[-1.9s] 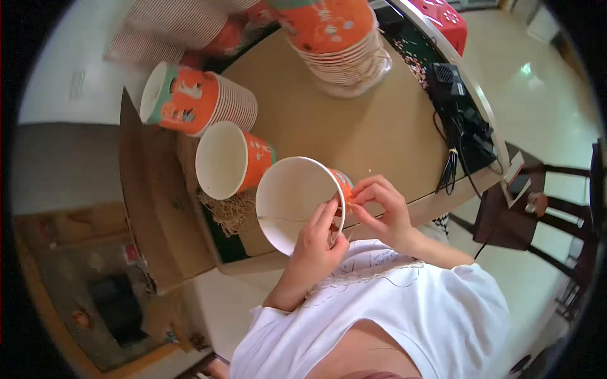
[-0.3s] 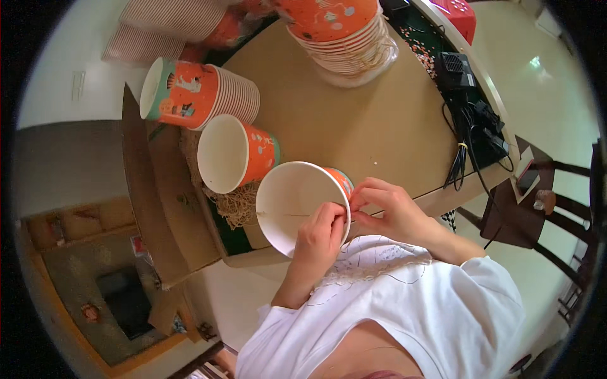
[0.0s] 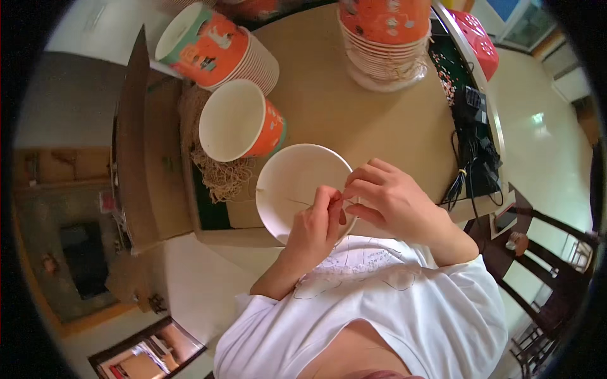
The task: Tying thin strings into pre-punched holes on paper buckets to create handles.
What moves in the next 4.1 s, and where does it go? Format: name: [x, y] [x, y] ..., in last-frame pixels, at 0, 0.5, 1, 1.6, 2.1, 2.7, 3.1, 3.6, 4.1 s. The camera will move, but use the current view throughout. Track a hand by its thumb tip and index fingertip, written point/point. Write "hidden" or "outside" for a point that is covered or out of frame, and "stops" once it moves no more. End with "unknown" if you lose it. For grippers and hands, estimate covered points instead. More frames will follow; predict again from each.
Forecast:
orange and green paper bucket: [303, 191] [302, 192] [305, 187] [304, 178] [303, 180] [295, 179] [293, 181] [293, 182] [293, 188]
thin tan string: [305, 203] [309, 203] [350, 196] [346, 201] [349, 202] [333, 198] [333, 191] [328, 203] [326, 204]
left hand: [340, 204]/[337, 199] [351, 218]/[339, 203] [345, 216]/[342, 216] [344, 211]/[344, 208] [334, 215]/[337, 210] [328, 203]/[326, 204] [327, 189]/[335, 197] [321, 205]/[325, 202] [319, 207]/[324, 199]
right hand: [356, 208]/[355, 198] [352, 195]/[352, 188] [355, 192]/[354, 189] [354, 191]/[352, 190] [352, 193]/[351, 192] [341, 201]/[342, 195] [343, 201]/[336, 187] [337, 204]/[334, 201] [330, 208]/[333, 201]

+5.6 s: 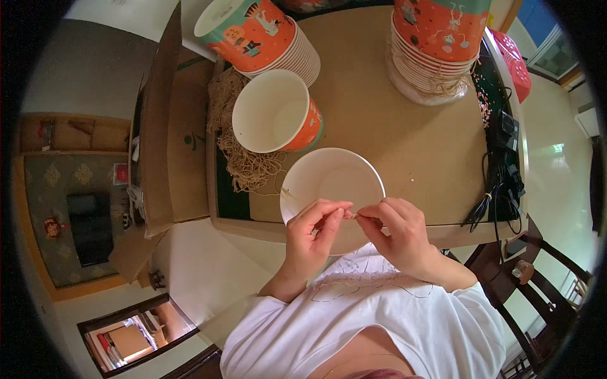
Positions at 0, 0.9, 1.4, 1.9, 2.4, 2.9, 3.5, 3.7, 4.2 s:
orange and green paper bucket: [332, 188] [333, 189] [334, 194] [338, 204] [355, 211] [390, 215] [407, 91] outside [446, 3]
thin tan string: [350, 214] [348, 210] [362, 217] [364, 217] [340, 172] [352, 211] hidden hidden hidden
left hand: [342, 215]/[346, 207] [332, 206]/[332, 205] [341, 223]/[336, 219] [346, 227]/[344, 226] [303, 186]/[308, 184] [330, 205]/[337, 210] [363, 134]/[275, 45] [424, 1]/outside [400, 79]/[367, 21]
right hand: [362, 222]/[366, 218] [363, 221]/[366, 218] [382, 212]/[383, 208] [386, 211]/[387, 195] [389, 162]/[387, 157] [405, 188]/[400, 189] [484, 63]/outside unknown

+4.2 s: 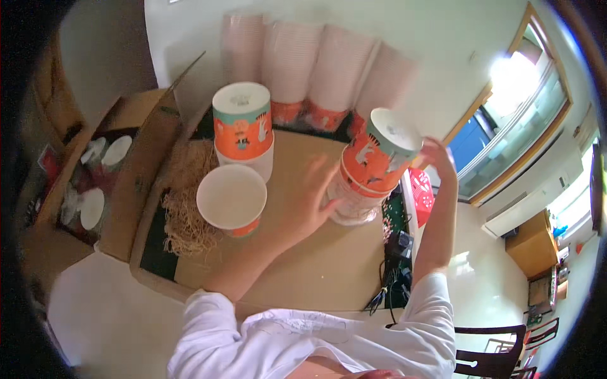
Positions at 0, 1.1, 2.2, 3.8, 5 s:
orange and green paper bucket: [232, 200] [232, 200] [232, 200] [232, 200] [269, 229]
thin tan string: hidden [220, 267] [297, 300] [286, 288] [296, 289]
left hand: [335, 201]/[331, 161] [208, 262]/[204, 263] [293, 315]/[293, 312] [298, 306]/[291, 304] [276, 264]/[277, 255]
right hand: [429, 147]/[427, 136] [281, 299]/[281, 292] [345, 258]/[334, 267] [317, 278]/[305, 276] [299, 264]/[297, 265]

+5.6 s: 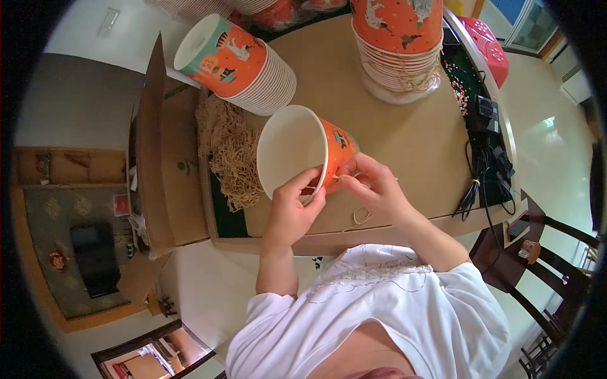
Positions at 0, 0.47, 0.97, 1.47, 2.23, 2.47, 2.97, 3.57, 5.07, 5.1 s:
orange and green paper bucket: [307, 152] [307, 159] [314, 159] [314, 161] [313, 161] [312, 160] [332, 151] [315, 145] [307, 174] [307, 174]
thin tan string: [361, 214] [337, 207] [340, 219] [343, 213] [342, 215] [344, 213] [351, 218] [363, 212] stops
left hand: [324, 193]/[324, 167] [334, 207]/[319, 212] [336, 216]/[330, 220] [336, 217]/[335, 202] [337, 214]/[333, 215] [336, 214]/[332, 212] [288, 179]/[288, 172] [327, 191]/[328, 175] [341, 181]/[345, 171] [340, 181]/[344, 171]
right hand: [343, 178]/[345, 179] [346, 207]/[346, 204] [346, 221]/[345, 217] [349, 212]/[349, 212] [348, 216]/[347, 212] [350, 213]/[349, 211] [364, 214]/[364, 211] [353, 178]/[358, 173] stops

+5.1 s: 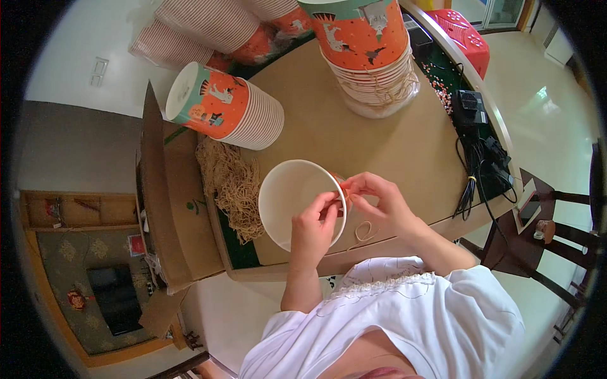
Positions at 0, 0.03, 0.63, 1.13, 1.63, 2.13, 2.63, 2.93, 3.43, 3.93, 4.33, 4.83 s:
orange and green paper bucket: [302, 203] [302, 203] [302, 205] [302, 203] [300, 203] [317, 204] [319, 202] [315, 200] stops
thin tan string: [363, 229] [364, 230] [367, 228] [366, 228] [357, 229] [361, 219] [343, 193] [358, 201] [349, 192] [344, 190] [342, 201] [341, 201]
left hand: [335, 204]/[337, 194] [334, 204]/[337, 194] [330, 208]/[333, 196] [335, 206]/[337, 198] [319, 194]/[319, 198] [326, 190]/[330, 193] [337, 190]/[336, 190] [352, 212]/[348, 204] [347, 202]/[349, 201] [337, 194]/[342, 193] [338, 205]/[338, 200] [335, 205]/[338, 199]
right hand: [350, 201]/[350, 193] [350, 200]/[350, 193] [350, 205]/[349, 196] [349, 206]/[350, 200] [359, 202]/[360, 188] [346, 261]/[345, 254] [344, 188]/[342, 181] [340, 171]/[341, 172] [353, 193]/[348, 189] [351, 195]/[337, 183] [352, 200]/[343, 194] [349, 200]/[346, 197]

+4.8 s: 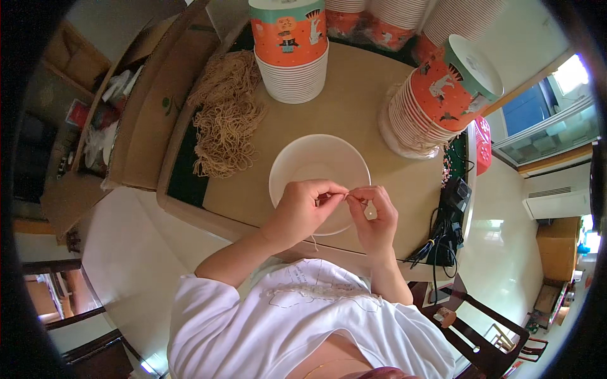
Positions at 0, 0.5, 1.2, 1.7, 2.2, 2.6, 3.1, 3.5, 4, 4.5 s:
orange and green paper bucket: [320, 181] [322, 179] [324, 181] [319, 195] stops
thin tan string: [346, 196] [342, 197] [342, 198] [343, 196] [340, 200] [338, 199] [338, 203] [345, 198] [341, 194] [343, 209]
left hand: [341, 197]/[344, 193] [334, 196]/[337, 192] [337, 197]/[333, 197] [337, 195]/[336, 191] [334, 199]/[333, 197] [330, 194]/[331, 190] [334, 201]/[331, 198] [331, 196]/[330, 194] [330, 191]/[328, 189] [322, 203]/[324, 200]
right hand: [351, 200]/[353, 196] [348, 202]/[351, 199] [345, 202]/[348, 200] [348, 204]/[352, 202] [343, 202]/[347, 202] [343, 203]/[347, 205] [340, 206]/[345, 208] [350, 204]/[355, 207] [347, 205]/[350, 204] [355, 220]/[356, 213]

